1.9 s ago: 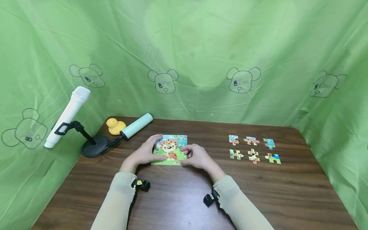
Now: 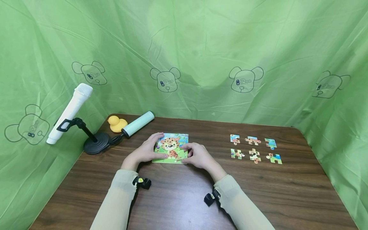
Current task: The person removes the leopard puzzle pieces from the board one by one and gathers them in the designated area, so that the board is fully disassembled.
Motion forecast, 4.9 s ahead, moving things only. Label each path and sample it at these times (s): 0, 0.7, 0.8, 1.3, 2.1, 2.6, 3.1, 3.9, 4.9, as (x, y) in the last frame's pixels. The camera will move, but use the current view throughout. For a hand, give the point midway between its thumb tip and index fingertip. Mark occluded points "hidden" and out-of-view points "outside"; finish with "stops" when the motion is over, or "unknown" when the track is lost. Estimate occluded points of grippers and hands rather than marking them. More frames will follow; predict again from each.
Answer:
green corner puzzle piece with orange patch: (181, 155) (181, 155) (181, 155) (181, 152) (242, 148) (277, 167) (281, 177) stops
right hand: (179, 157) (180, 157) (180, 157) (182, 153) (243, 151) (280, 170) (285, 180) (279, 173) (188, 146)

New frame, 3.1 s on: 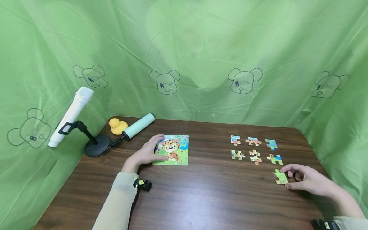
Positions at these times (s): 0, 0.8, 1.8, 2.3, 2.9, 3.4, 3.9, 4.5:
right hand: (285, 180) (280, 174) (188, 148) (173, 153) (173, 159) stops

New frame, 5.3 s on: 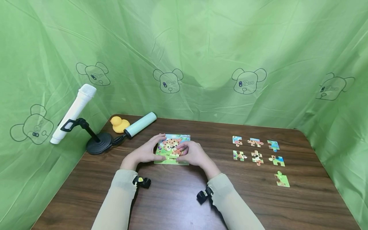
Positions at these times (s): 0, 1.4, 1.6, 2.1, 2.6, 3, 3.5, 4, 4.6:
orange and green leopard body puzzle piece: (173, 156) (222, 157) (241, 159) (260, 167) (262, 175) stops
right hand: (175, 156) (224, 160) (243, 163) (264, 171) (265, 178) (265, 178) (265, 179) (257, 167) (208, 159)

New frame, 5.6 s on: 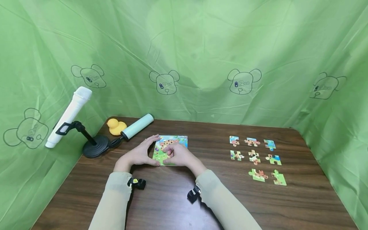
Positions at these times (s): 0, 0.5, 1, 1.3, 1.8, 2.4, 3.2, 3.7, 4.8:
green grass corner puzzle piece: (159, 158) (160, 157) (160, 157) (160, 157) (160, 157) (160, 156) (193, 149) (219, 152) (237, 172)
right hand: (162, 159) (162, 160) (162, 160) (161, 159) (161, 160) (162, 159) (195, 151) (223, 155) (242, 176)

